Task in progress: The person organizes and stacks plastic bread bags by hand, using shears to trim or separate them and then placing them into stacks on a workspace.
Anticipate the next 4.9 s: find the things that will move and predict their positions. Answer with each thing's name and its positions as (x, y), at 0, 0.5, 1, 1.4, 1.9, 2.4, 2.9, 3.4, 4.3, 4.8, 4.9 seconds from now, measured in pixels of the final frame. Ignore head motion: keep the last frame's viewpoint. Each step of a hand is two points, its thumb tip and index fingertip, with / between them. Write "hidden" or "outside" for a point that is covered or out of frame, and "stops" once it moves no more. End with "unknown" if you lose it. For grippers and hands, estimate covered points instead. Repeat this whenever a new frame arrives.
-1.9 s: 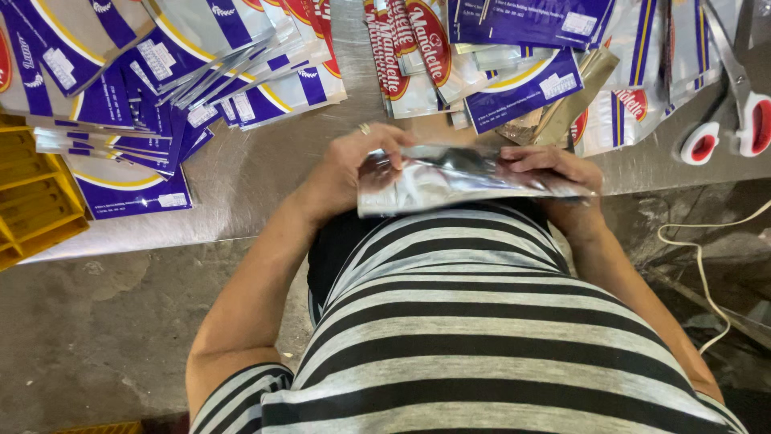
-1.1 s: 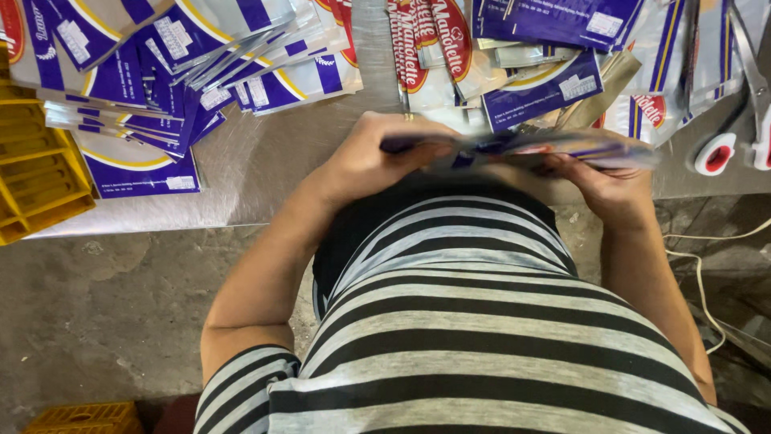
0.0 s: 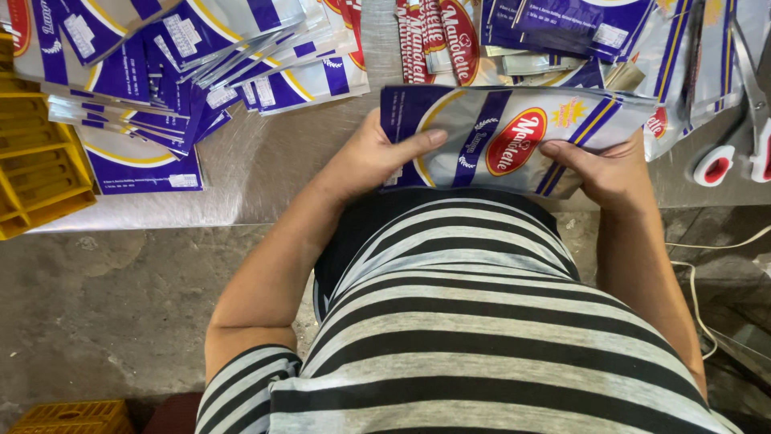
stack of purple and clear bread bags: (506, 139) (510, 135) (503, 144) (504, 142) (497, 160) (489, 132) (489, 132) (476, 98) outside outside outside
white and red handled scissors: (755, 104) (755, 104) (755, 104) (755, 104) (755, 104) (755, 104) (755, 104) (755, 104) (746, 128) (670, 164) (603, 168)
left hand: (444, 135)/(451, 121) (437, 141)/(441, 135) (434, 151)/(444, 132) (433, 142)/(436, 136) (435, 174)/(442, 163) (434, 136)/(439, 118) (435, 130)/(436, 107) (420, 104)/(420, 90) (360, 22)/(356, 1) outside outside
right hand: (551, 146)/(558, 119) (567, 140)/(571, 114) (549, 148)/(556, 132) (549, 147)/(554, 123) (532, 170)/(534, 150) (530, 149)/(536, 116) (528, 148)/(531, 118) (639, 140)/(652, 120) (707, 175)/(763, 152) (662, 221)/(656, 160) (609, 238)/(583, 171)

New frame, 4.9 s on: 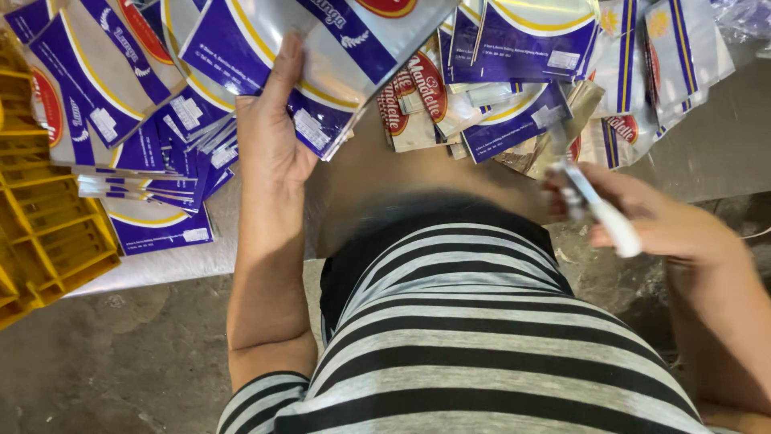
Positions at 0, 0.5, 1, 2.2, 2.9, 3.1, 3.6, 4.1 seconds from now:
stack of purple and clear bread bags: (316, 42) (406, 45) (407, 49) (418, 64) (432, 70) (450, 91) (445, 89) (392, 108)
white and red handled scissors: (569, 171) (496, 136) (495, 137) (491, 137) (489, 142) (501, 145) (489, 142) (478, 143)
left hand: (290, 47)/(288, 27) (342, 63)/(336, 38) (347, 67)/(340, 41) (357, 77)/(357, 64) (368, 87)/(365, 70) (391, 108)/(393, 95) (388, 103)/(391, 93) (374, 110)/(379, 102)
right hand: (584, 238)/(553, 176) (516, 226)/(489, 170) (511, 222)/(490, 168) (502, 217)/(485, 176) (491, 214)/(481, 177) (499, 219)/(481, 174) (485, 204)/(481, 175) (482, 205)/(475, 181)

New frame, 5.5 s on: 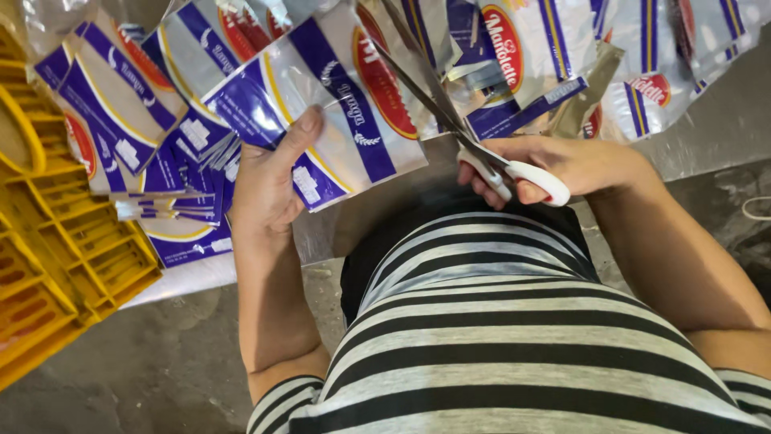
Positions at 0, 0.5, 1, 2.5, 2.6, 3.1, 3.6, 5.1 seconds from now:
stack of purple and clear bread bags: (328, 108) (319, 89) (378, 127) (294, 96) (227, 79) (196, 67) (212, 93) (212, 93)
white and red handled scissors: (467, 142) (489, 150) (543, 117) (532, 116) (573, 81) (707, 42) (677, 61) (677, 61)
left hand: (311, 117)/(298, 86) (309, 104)/(289, 67) (360, 132)/(348, 93) (290, 108)/(260, 84) (234, 82)/(201, 80) (209, 91)/(82, 50) (418, 93)/(388, 27) (488, 79)/(472, 1)
right hand: (520, 203)/(466, 181) (552, 216)/(475, 192) (553, 216)/(467, 169) (535, 184)/(515, 139) (561, 163)/(556, 115) (702, 106)/(741, 91) (564, 31)/outside outside

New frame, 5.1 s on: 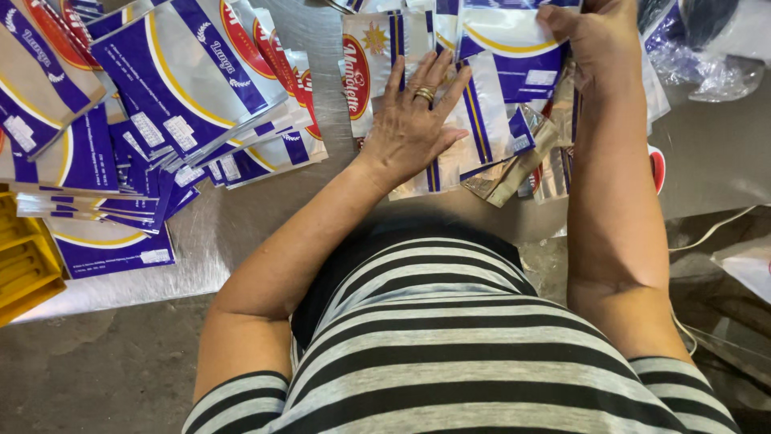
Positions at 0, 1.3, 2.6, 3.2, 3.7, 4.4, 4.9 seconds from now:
stack of purple and clear bread bags: (512, 42) (666, 47) (528, 204) (466, 200) (473, 208) (481, 199) (478, 191)
left hand: (465, 138)/(464, 71) (560, 75)/(550, 62) (440, 210)/(460, 193) (408, 221)/(412, 207) (401, 209)/(424, 194) (415, 200)/(417, 184) (429, 188)/(433, 167)
right hand: (541, 10)/outside (683, 59)/(743, 3) (538, 211)/(537, 195) (498, 218)/(501, 200) (514, 208)/(515, 197) (525, 211)/(530, 191) (522, 215)/(529, 176)

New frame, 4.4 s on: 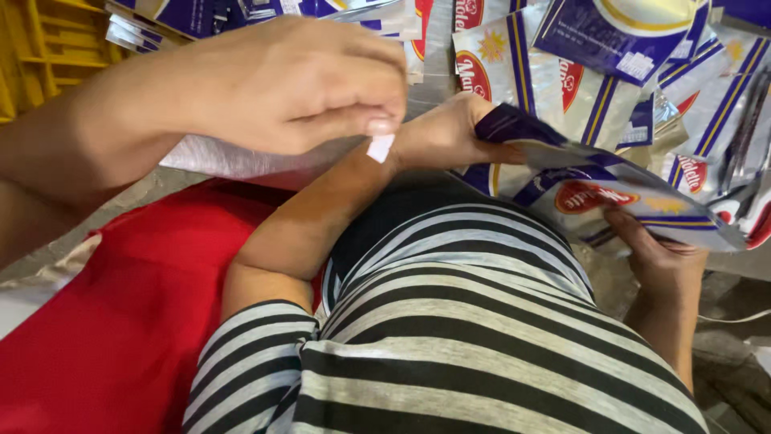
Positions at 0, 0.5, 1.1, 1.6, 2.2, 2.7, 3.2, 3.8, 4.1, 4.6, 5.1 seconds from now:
stack of purple and clear bread bags: (584, 187) (595, 175) (598, 182) (606, 184) (615, 181) (617, 181) (621, 182) (622, 183) (583, 181) (593, 174) (590, 174)
left hand: (521, 161)/(529, 146) (555, 150)/(561, 132) (551, 153)/(579, 127) (555, 148)/(583, 126) (561, 164)/(570, 146) (547, 167)/(556, 153) (550, 172)/(551, 162) (566, 157)/(592, 131) (530, 166)/(553, 157) (552, 142)/(593, 99) (545, 151)/(588, 108)
right hand: (616, 217)/(632, 198) (625, 217)/(651, 179) (631, 220)/(661, 179) (630, 214)/(652, 180) (639, 212)/(662, 177) (638, 213)/(664, 183) (641, 212)/(666, 175) (643, 211)/(667, 184) (601, 211)/(611, 192) (619, 203)/(640, 170) (620, 200)/(642, 169)

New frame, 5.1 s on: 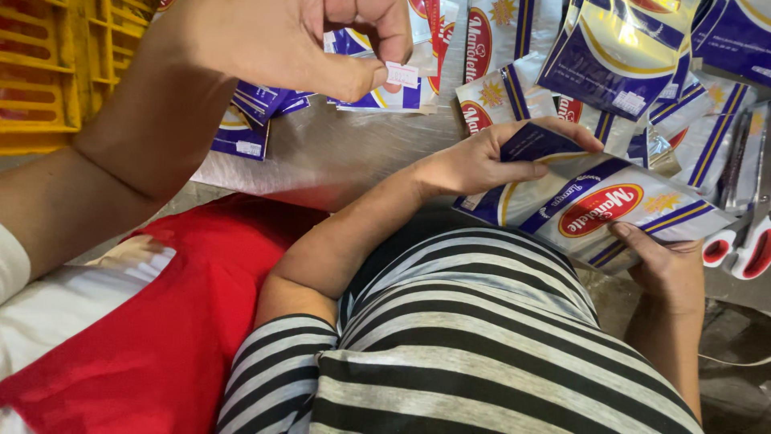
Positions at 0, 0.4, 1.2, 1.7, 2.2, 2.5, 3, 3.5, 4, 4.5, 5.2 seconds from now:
white and red handled scissors: (754, 217) (754, 217) (754, 217) (754, 217) (754, 217) (749, 215) (743, 215) (730, 237) (615, 168) stops
stack of purple and clear bread bags: (587, 203) (587, 203) (591, 199) (592, 196) (585, 183) (572, 112) (554, 53) outside (623, 37) (621, 50) (622, 52)
left hand: (544, 182)/(581, 144) (546, 178)/(587, 145) (548, 192)/(562, 170) (537, 185)/(536, 175) (548, 167)/(551, 151) (518, 112)/(519, 103) (509, 51)/(512, 29) outside (550, 31)/(556, 12) (550, 46)/(554, 24) (548, 47)/(555, 31)
right hand: (617, 227)/(635, 197) (618, 227)/(633, 199) (622, 226)/(639, 195) (627, 223)/(641, 195) (645, 225)/(652, 205) (719, 250)/(760, 239) (713, 257)/(762, 248) (721, 287)/(707, 238) (600, 255)/(588, 200) (597, 255)/(590, 200) (588, 249)/(592, 202)

